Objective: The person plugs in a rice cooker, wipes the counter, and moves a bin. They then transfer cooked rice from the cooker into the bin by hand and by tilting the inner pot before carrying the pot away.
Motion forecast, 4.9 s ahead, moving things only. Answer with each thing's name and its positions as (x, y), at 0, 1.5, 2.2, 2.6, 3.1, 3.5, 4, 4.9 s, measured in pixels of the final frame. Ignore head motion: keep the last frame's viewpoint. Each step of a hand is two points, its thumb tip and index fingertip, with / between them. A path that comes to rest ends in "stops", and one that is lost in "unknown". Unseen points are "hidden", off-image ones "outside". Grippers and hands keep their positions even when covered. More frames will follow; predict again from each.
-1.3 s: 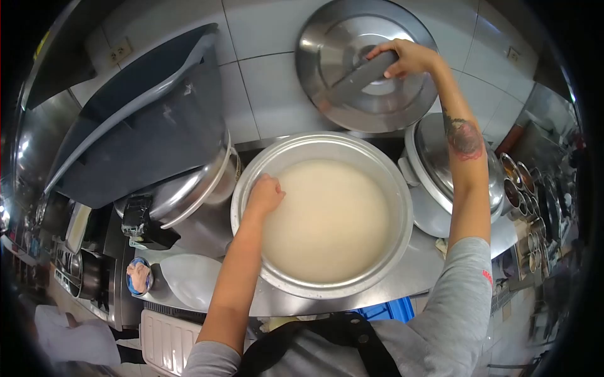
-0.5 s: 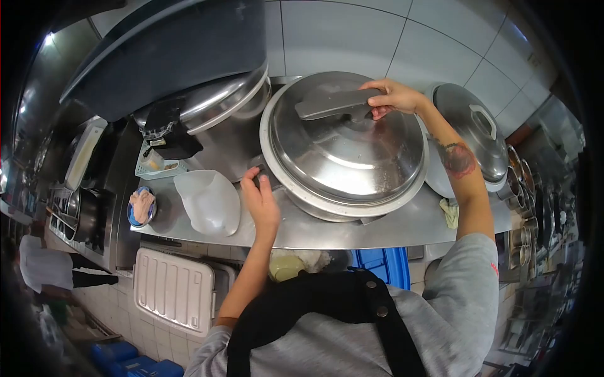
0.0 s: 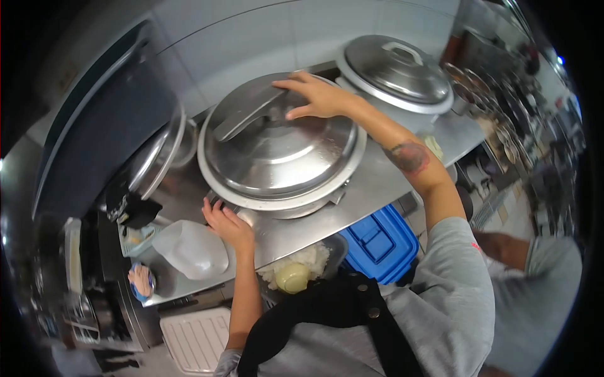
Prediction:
steel lid with long flat gray handle: (281, 137) (274, 141) (312, 120) (334, 123) (311, 131) (283, 148) stops
large steel rice cooker: (283, 165) (273, 163) (317, 138) (335, 143) (326, 147) (283, 178) (276, 185) (287, 152)
black power cord with plug: hidden hidden hidden hidden hidden (339, 96) (337, 83) (327, 44)
left hand: (229, 208)/(220, 201) (203, 193)/(210, 192) (298, 205)/(284, 203) (352, 223)/(342, 217) (265, 210)/(264, 208) (191, 199)/(194, 198) (188, 203)/(194, 200) (290, 10)/(297, 26)
right hand: (290, 118)/(278, 85) (394, 100)/(402, 78) (388, 59)/(386, 54) (273, 76)/(278, 73) (296, 67)/(307, 69) (334, 85)/(336, 82) (320, 104)/(321, 101) (286, 58)/(278, 54)

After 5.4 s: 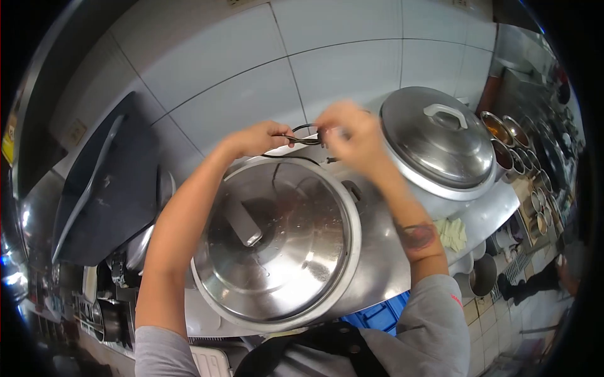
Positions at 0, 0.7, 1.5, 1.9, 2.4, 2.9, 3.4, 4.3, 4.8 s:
black power cord with plug: (300, 139) (304, 101) (292, 117) (216, 115) (313, 95) (308, 86) (284, 91) (282, 85) (277, 106)
second black power cord: (332, 158) (334, 115) (360, 163) (365, 173) (341, 152) (341, 152) (341, 152) hidden hidden
left hand: (289, 144)/(291, 147) (305, 86)/(302, 101) (268, 99)/(255, 118) (188, 110)/(200, 122) (293, 132)/(282, 138) (263, 152)/(249, 127) (193, 313)/(190, 303) (235, 324)/(226, 308) (244, 326)/(229, 296)
right hand: (329, 130)/(323, 123) (325, 78)/(335, 82) (312, 101)/(311, 102) (360, 155)/(357, 155) (287, 26)/(286, 55) (252, 9)/(262, 9) outside/(246, 1) (221, 3)/(238, 2) (368, 266)/(374, 250)

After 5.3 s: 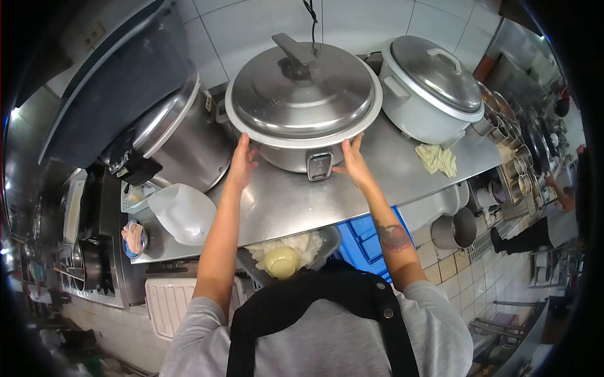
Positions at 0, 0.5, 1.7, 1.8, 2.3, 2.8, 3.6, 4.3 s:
pale yellow cloth: (436, 159) (436, 159) (414, 153) (379, 153) (241, 198) (205, 236) (348, 186) (340, 194)
translucent plastic jug: (182, 214) (182, 214) (182, 214) (185, 211) (138, 270) (153, 253) (193, 219) (193, 219)
left hand: (244, 134)/(246, 134) (245, 156)/(244, 156) (170, 228)/(166, 230) (173, 225)/(173, 229) (116, 286)/(123, 288) (130, 262)/(135, 265) (218, 262)/(203, 264) (276, 284)/(278, 283)
right hand: (346, 138)/(361, 135) (323, 174)/(334, 162) (404, 154)/(425, 146) (367, 164)/(386, 145) (238, 222)/(244, 180) (210, 243)/(197, 234) (343, 196)/(345, 178) (403, 253)/(411, 238)

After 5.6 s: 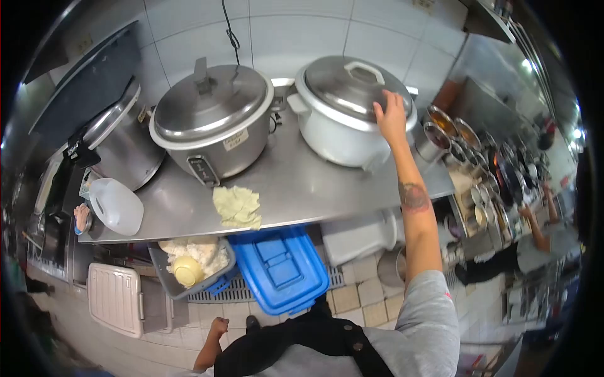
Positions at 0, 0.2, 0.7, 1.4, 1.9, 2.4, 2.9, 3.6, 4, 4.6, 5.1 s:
steel lid with white loop handle: (357, 88) (356, 89) (354, 61) (328, 17) (286, 29) (271, 40) (282, 48) stops
large empty gray plastic bin: (85, 90) (85, 90) (85, 90) (85, 90) (85, 90) (85, 90) (85, 90) (101, 79) (84, 74) (137, 329) (249, 347)
left hand: (231, 321)/(228, 323) (256, 307)/(256, 311) (271, 328)/(270, 329) (254, 316)/(256, 319) (265, 332)/(269, 334) (275, 318)/(275, 322) (117, 141)/(100, 138) (104, 48)/(91, 56) unknown
right hand: (377, 103)/(386, 90) (367, 72)/(368, 63) (374, 45)/(375, 44) (311, 29)/(313, 22) (295, 24)/(295, 31) (261, 44)/(274, 49) (239, 78)/(240, 68) (235, 112)/(236, 94) (235, 111)/(236, 94) (236, 177)/(220, 204) (302, 266)/(292, 286)

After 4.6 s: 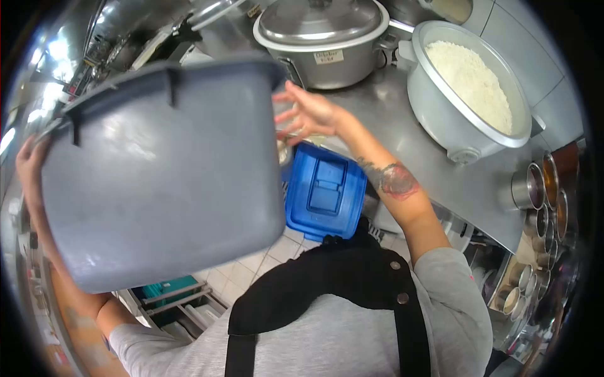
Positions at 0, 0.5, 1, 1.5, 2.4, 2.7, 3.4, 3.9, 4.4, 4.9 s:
pale yellow cloth: (311, 118) (311, 118) (311, 118) (311, 118) (311, 118) (311, 118) (311, 118) (321, 191) (328, 198) (340, 150)
large empty gray plastic bin: (165, 174) (241, 238) (328, 224) (321, 207) (324, 206) (324, 204) (318, 200) stops
left hand: (43, 141)/(47, 134) (160, 190)/(157, 195) (247, 228)/(239, 229) (298, 254)/(293, 239) (292, 251)/(294, 238) (294, 253)/(288, 225) (295, 266)/(274, 266) (284, 229)/(270, 226) (287, 235)/(276, 234) (286, 231)/(277, 231)
right hand: (288, 83)/(275, 103) (322, 196)/(306, 209) (377, 226)/(390, 208) (365, 210)/(369, 189) (364, 204)/(367, 185) (430, 203)/(421, 183) (287, 126)/(289, 111) (317, 177)/(316, 176) (327, 201)/(324, 192) (337, 152)/(337, 145)

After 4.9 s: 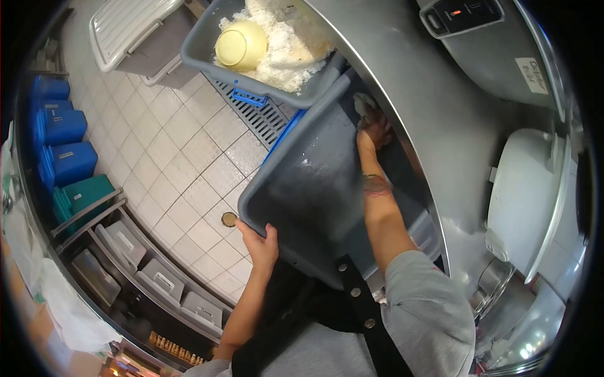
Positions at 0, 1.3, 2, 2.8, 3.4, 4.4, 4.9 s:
pale yellow cloth: (366, 108) (311, 211) (303, 161) (467, 137) (447, 101) outside outside
large empty gray plastic bin: (326, 184) (330, 192) (331, 179) (352, 189) stops
left hand: (269, 221)/(252, 213) (265, 226)/(250, 218) (270, 227)/(253, 220) (220, 226)/(221, 227) (212, 257)/(210, 259) (111, 175)/(113, 178) (114, 79)/(116, 81)
right hand: (370, 115)/(377, 107) (326, 217)/(317, 211) (295, 165)/(300, 154) (485, 138)/(496, 138) (451, 84)/(471, 86) outside outside

